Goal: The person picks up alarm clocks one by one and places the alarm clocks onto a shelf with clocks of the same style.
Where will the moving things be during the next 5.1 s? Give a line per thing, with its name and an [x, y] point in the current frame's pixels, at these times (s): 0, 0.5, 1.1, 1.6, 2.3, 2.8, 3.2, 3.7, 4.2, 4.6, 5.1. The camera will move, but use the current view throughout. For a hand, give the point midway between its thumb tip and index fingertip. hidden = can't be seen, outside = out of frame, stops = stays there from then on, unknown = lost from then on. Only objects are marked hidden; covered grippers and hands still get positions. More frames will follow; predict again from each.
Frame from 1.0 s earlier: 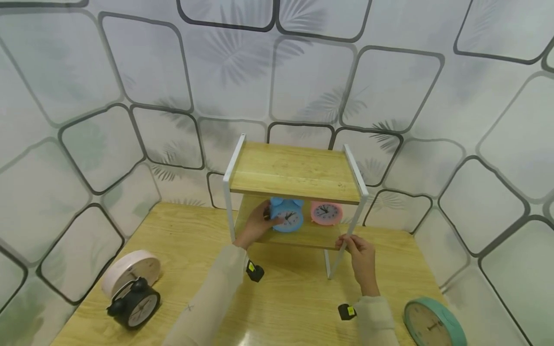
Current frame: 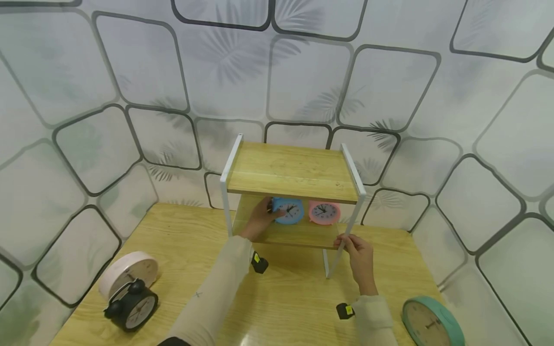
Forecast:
left hand: [282, 204] [284, 203] [284, 203] [286, 203] [286, 202] [285, 203] [284, 203] [283, 204] [281, 204] [276, 209] [274, 225]

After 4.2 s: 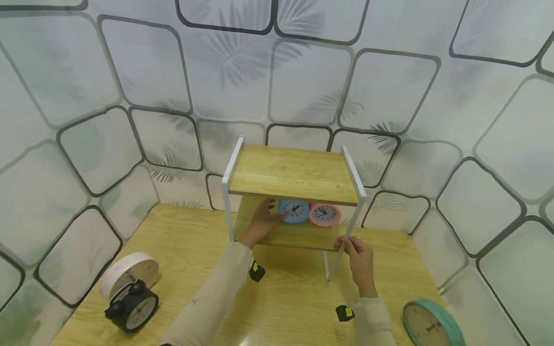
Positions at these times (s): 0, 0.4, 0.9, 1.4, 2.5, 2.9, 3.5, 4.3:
left hand: [282, 206] [277, 210] [275, 226] [258, 242] [192, 257] [177, 265] [158, 277] [148, 280]

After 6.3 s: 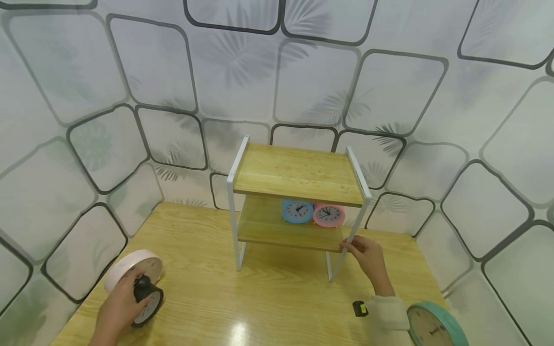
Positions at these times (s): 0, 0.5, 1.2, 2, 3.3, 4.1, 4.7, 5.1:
black alarm clock: [144, 301] [158, 288] [160, 288] [165, 284] [172, 276] stops
left hand: [150, 284] [165, 276] [161, 276] [162, 274] [168, 279] [173, 280] stops

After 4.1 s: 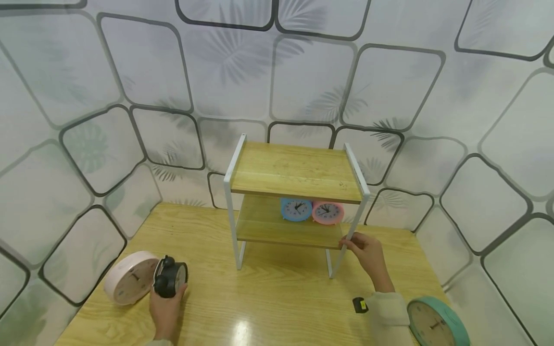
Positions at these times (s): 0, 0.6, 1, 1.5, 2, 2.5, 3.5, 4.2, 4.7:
black alarm clock: [171, 277] [170, 277] [171, 278] [168, 276] [167, 270] [167, 253] [181, 227] [192, 214] [202, 209]
left hand: [173, 281] [173, 280] [173, 281] [172, 282] [170, 275] [171, 259] [186, 233] [197, 218] [206, 214]

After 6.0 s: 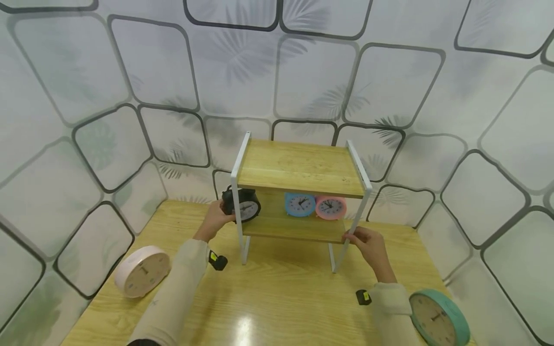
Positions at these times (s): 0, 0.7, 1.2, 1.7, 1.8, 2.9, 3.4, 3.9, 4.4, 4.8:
black alarm clock: [242, 204] [252, 205] [254, 206] [254, 205] [254, 205] [259, 203] [263, 202] stops
left hand: [240, 210] [250, 210] [253, 209] [255, 204] [254, 204] [256, 200] [262, 195] stops

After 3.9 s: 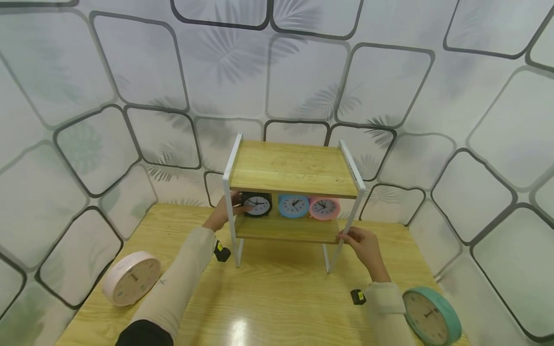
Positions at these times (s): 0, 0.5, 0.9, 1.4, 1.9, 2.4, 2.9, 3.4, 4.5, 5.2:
left hand: [253, 195] [255, 195] [257, 195] [258, 196] [258, 195] [257, 194] [254, 196] [241, 198] [219, 217] [182, 231]

